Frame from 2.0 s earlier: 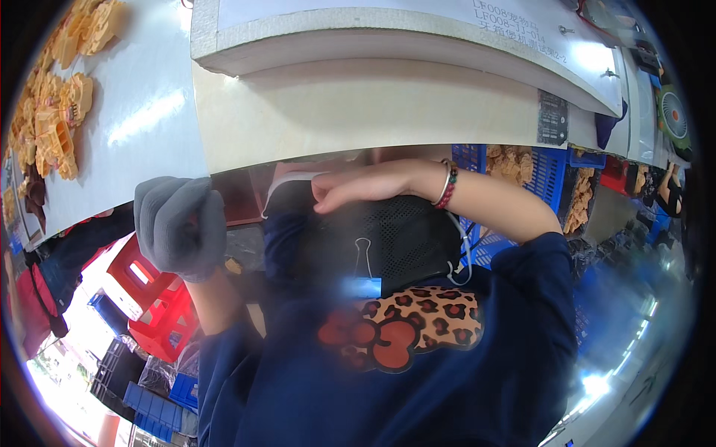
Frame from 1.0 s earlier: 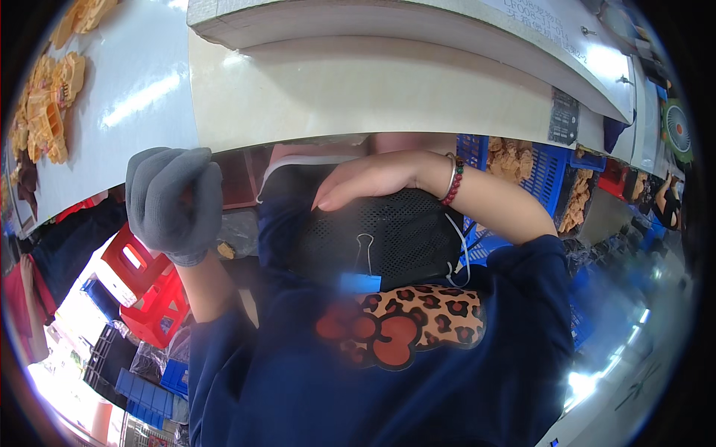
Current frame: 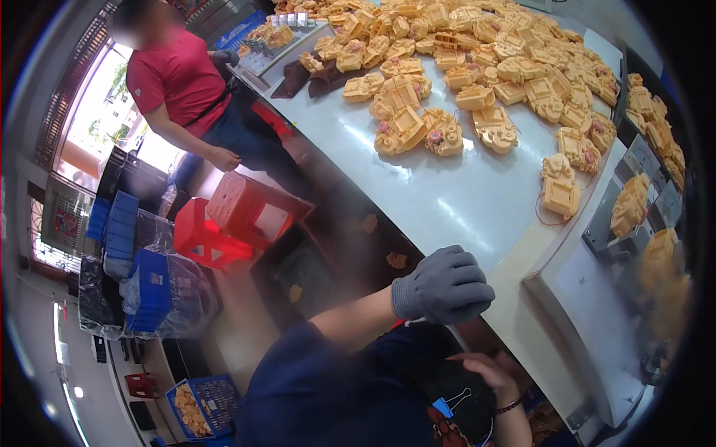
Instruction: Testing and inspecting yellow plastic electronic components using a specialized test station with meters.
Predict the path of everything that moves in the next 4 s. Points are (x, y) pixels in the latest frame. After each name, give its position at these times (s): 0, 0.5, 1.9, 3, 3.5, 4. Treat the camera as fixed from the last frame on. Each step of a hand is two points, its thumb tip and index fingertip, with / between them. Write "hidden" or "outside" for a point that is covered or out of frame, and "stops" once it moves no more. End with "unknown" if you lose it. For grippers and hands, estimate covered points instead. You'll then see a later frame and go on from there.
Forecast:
left hand: (485, 300)/(489, 296) (490, 302)/(496, 299) (493, 293)/(494, 293) (498, 278)/(498, 278) (506, 264)/(507, 263) (505, 261)/(506, 259)

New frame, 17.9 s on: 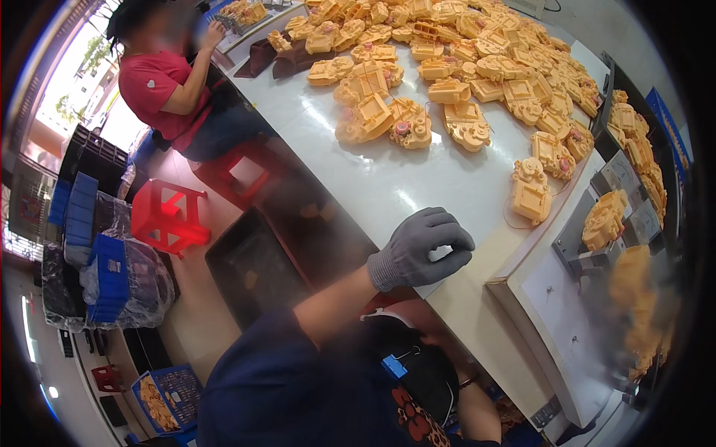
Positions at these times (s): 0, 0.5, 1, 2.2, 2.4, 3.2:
left hand: (464, 253)/(463, 249) (490, 297)/(497, 290) (531, 309)/(542, 298) (546, 304)/(548, 291) stops

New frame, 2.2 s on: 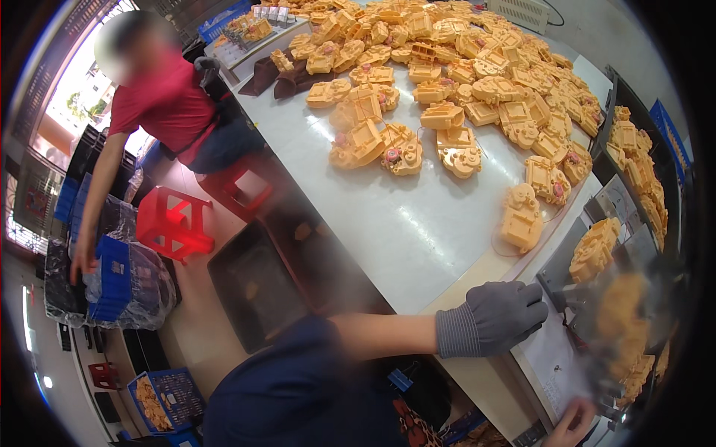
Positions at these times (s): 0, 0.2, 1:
right hand: (578, 397)/(582, 398) (579, 399)/(581, 401) (589, 431)/(588, 431)

